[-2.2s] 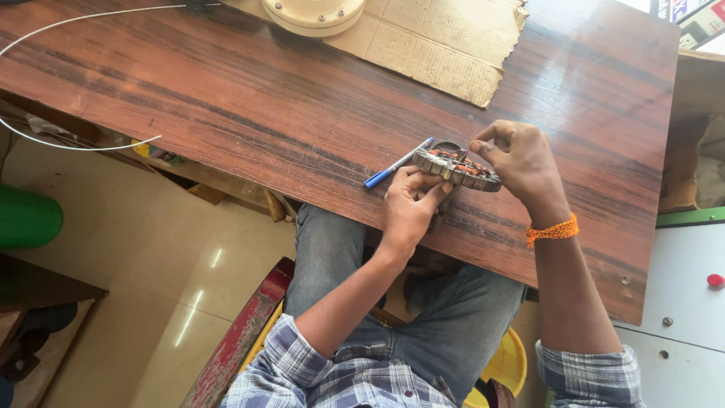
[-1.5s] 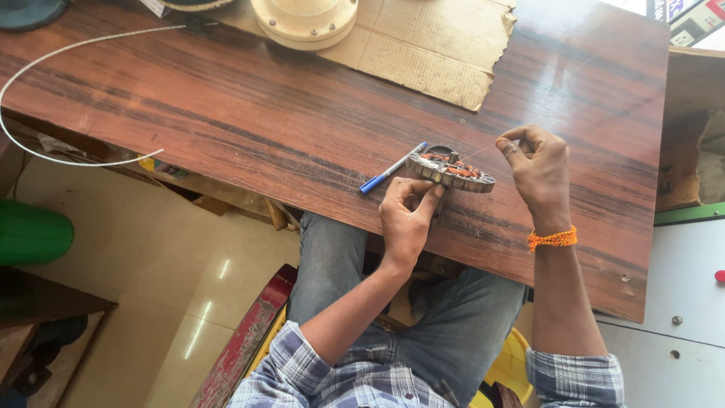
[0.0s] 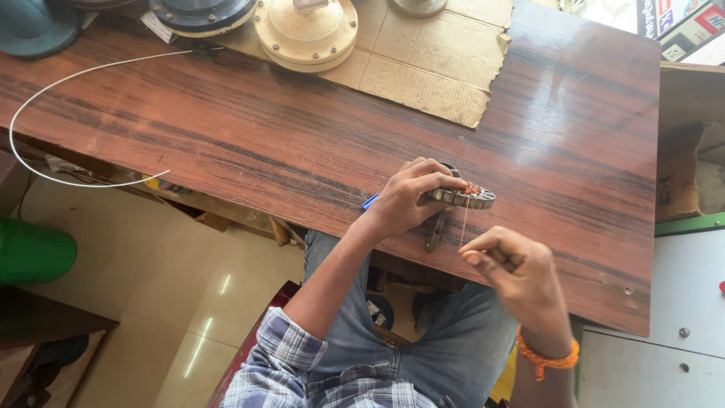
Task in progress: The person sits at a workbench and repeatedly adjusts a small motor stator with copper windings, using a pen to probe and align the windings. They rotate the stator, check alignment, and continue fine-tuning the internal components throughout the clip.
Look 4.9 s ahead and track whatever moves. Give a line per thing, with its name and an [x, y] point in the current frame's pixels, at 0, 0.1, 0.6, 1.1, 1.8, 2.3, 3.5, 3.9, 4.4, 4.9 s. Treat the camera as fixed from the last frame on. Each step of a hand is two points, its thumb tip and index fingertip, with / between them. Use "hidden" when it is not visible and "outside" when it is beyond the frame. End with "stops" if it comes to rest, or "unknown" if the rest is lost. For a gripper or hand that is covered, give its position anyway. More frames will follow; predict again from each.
thin copper wire: [464, 224] [460, 229] [450, 241] hidden hidden [464, 156] [463, 225] hidden hidden hidden
left hand: [452, 210]/[465, 183] [453, 206]/[465, 181] [448, 204]/[465, 177] [438, 225]/[439, 222] [439, 221]/[434, 221] [439, 200]/[434, 197] [452, 205]/[467, 177] [454, 207]/[465, 142] stops
right hand: [469, 253]/[468, 251] [460, 259]/[459, 258] [447, 281]/[445, 275] [489, 275]/[488, 270] [469, 161]/[471, 162] [479, 141]/[481, 141] [468, 251]/[468, 252] [479, 261]/[481, 260] [465, 260]/[465, 257] [453, 268]/[447, 261]

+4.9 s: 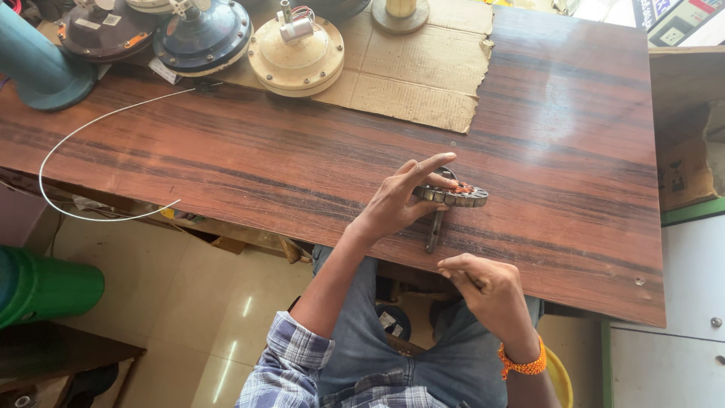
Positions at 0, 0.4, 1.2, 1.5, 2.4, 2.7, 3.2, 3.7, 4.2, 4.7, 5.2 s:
thin copper wire: hidden hidden hidden hidden hidden hidden [446, 167] [477, 170] [465, 211] hidden hidden
left hand: [443, 210]/[449, 150] [444, 210]/[453, 165] [442, 205]/[463, 173] [439, 209]/[455, 166] [435, 231]/[444, 223] [447, 225]/[443, 219] [436, 198]/[434, 196] [454, 216]/[453, 182] [446, 204]/[456, 175] [448, 209]/[461, 181] [435, 225]/[438, 223]
right hand: [449, 270]/[442, 264] [439, 281]/[438, 275] [454, 221]/[461, 208] [458, 222]/[458, 212] [467, 253]/[465, 241] [464, 220]/[462, 215] [458, 159]/[453, 157] [500, 165]/[495, 169] [488, 225]/[477, 215] [465, 249]/[456, 239] [492, 254]/[488, 242]

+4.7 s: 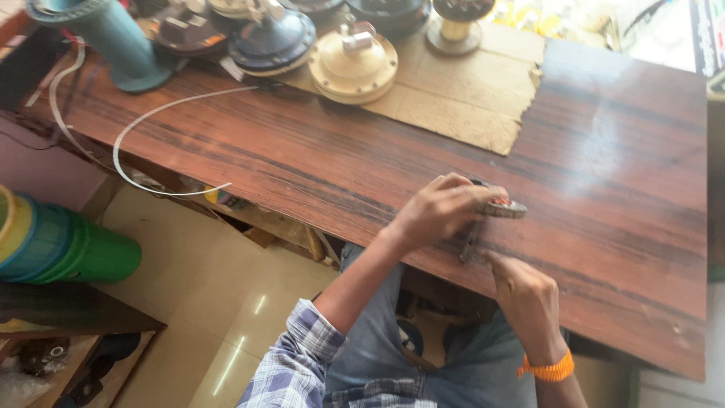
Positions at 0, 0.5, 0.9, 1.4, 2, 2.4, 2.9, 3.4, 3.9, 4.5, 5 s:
thin copper wire: hidden hidden hidden [503, 184] [528, 205] hidden hidden hidden hidden hidden hidden
left hand: [483, 221]/[501, 194] [469, 235]/[472, 233] [470, 222]/[470, 223] [471, 214]/[469, 210] [484, 216]/[497, 192] [482, 215]/[496, 194] [480, 217]/[495, 195] [460, 237]/[486, 228] [464, 233]/[471, 227] [470, 220]/[470, 220] [474, 218]/[471, 217]
right hand: [496, 263]/[488, 252] [523, 271]/[520, 258] [492, 185]/[491, 182] [516, 176]/[519, 176] [548, 212]/[543, 207] [481, 248]/[480, 246] [493, 253]/[488, 247] [493, 262]/[482, 249] [492, 258]/[488, 251] [487, 183]/[486, 180] [507, 175]/[510, 172]

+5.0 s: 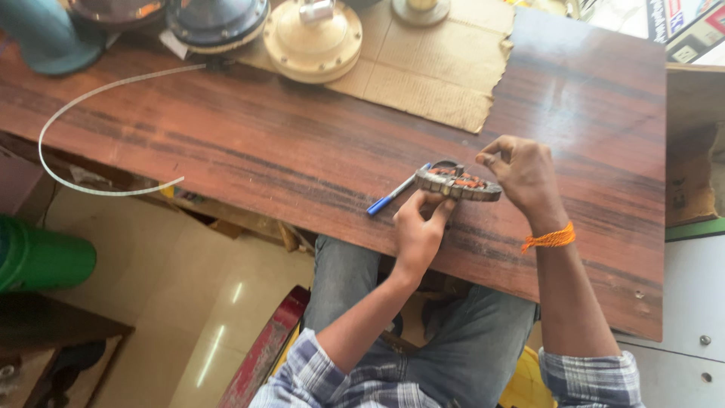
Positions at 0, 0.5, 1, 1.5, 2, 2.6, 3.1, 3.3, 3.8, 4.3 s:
left hand: [450, 204]/[447, 202] [462, 200]/[477, 172] [456, 207]/[478, 177] [445, 215]/[474, 207] [449, 227]/[445, 220] [441, 208]/[439, 203] [452, 199]/[451, 202] [454, 196]/[451, 196] [451, 202]/[449, 200] [455, 201]/[469, 163]
right hand: [481, 156]/[484, 153] [521, 167]/[522, 169] [472, 216]/[474, 212] [464, 242]/[457, 236] [470, 225]/[469, 218] [461, 169]/[462, 165] [462, 163]/[466, 160] [467, 157]/[469, 154] [475, 160]/[479, 156] [506, 170]/[510, 167]

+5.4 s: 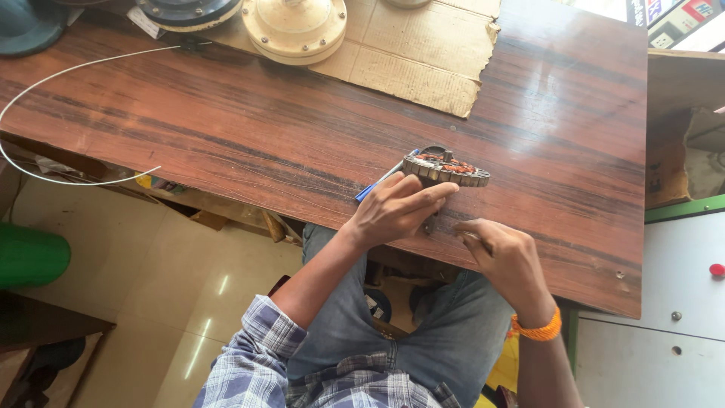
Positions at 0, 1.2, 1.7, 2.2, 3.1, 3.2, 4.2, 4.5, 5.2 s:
left hand: [435, 205]/[442, 193] [440, 195]/[442, 179] [440, 188]/[455, 162] [436, 183]/[453, 159] [433, 211]/[432, 205] [434, 211]/[432, 200] [433, 193]/[441, 172] [437, 187]/[450, 161] [437, 199]/[460, 191]
right hand: [460, 233]/[459, 224] [491, 135]/[496, 135] [500, 177]/[501, 176] [444, 232]/[441, 225] [459, 233]/[459, 229] [457, 204]/[460, 201] [491, 133]/[495, 132] [519, 137]/[522, 141] [437, 237]/[435, 231]

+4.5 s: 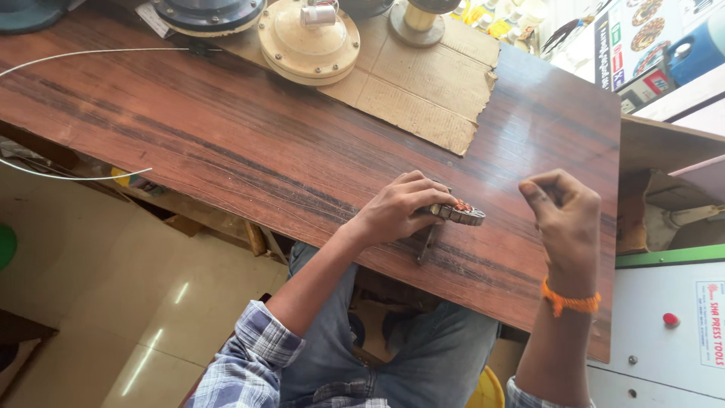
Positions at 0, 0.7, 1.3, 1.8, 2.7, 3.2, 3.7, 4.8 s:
motor stator with copper windings: [452, 210] [450, 208] [437, 203] [437, 203] [443, 205] [454, 205] [455, 203] [441, 200]
left hand: [438, 222]/[455, 198] [437, 233]/[461, 228] [435, 247]/[436, 240] [431, 241]/[430, 237] [432, 220]/[431, 214] [441, 216]/[456, 195] [444, 221]/[458, 200] [439, 238]/[436, 239]
right hand: [521, 184]/[522, 188] [433, 270]/[430, 263] [458, 231]/[465, 228] [453, 191]/[454, 193] [474, 174]/[478, 174] [523, 194]/[523, 195] [455, 256]/[451, 250] [457, 208]/[461, 203]

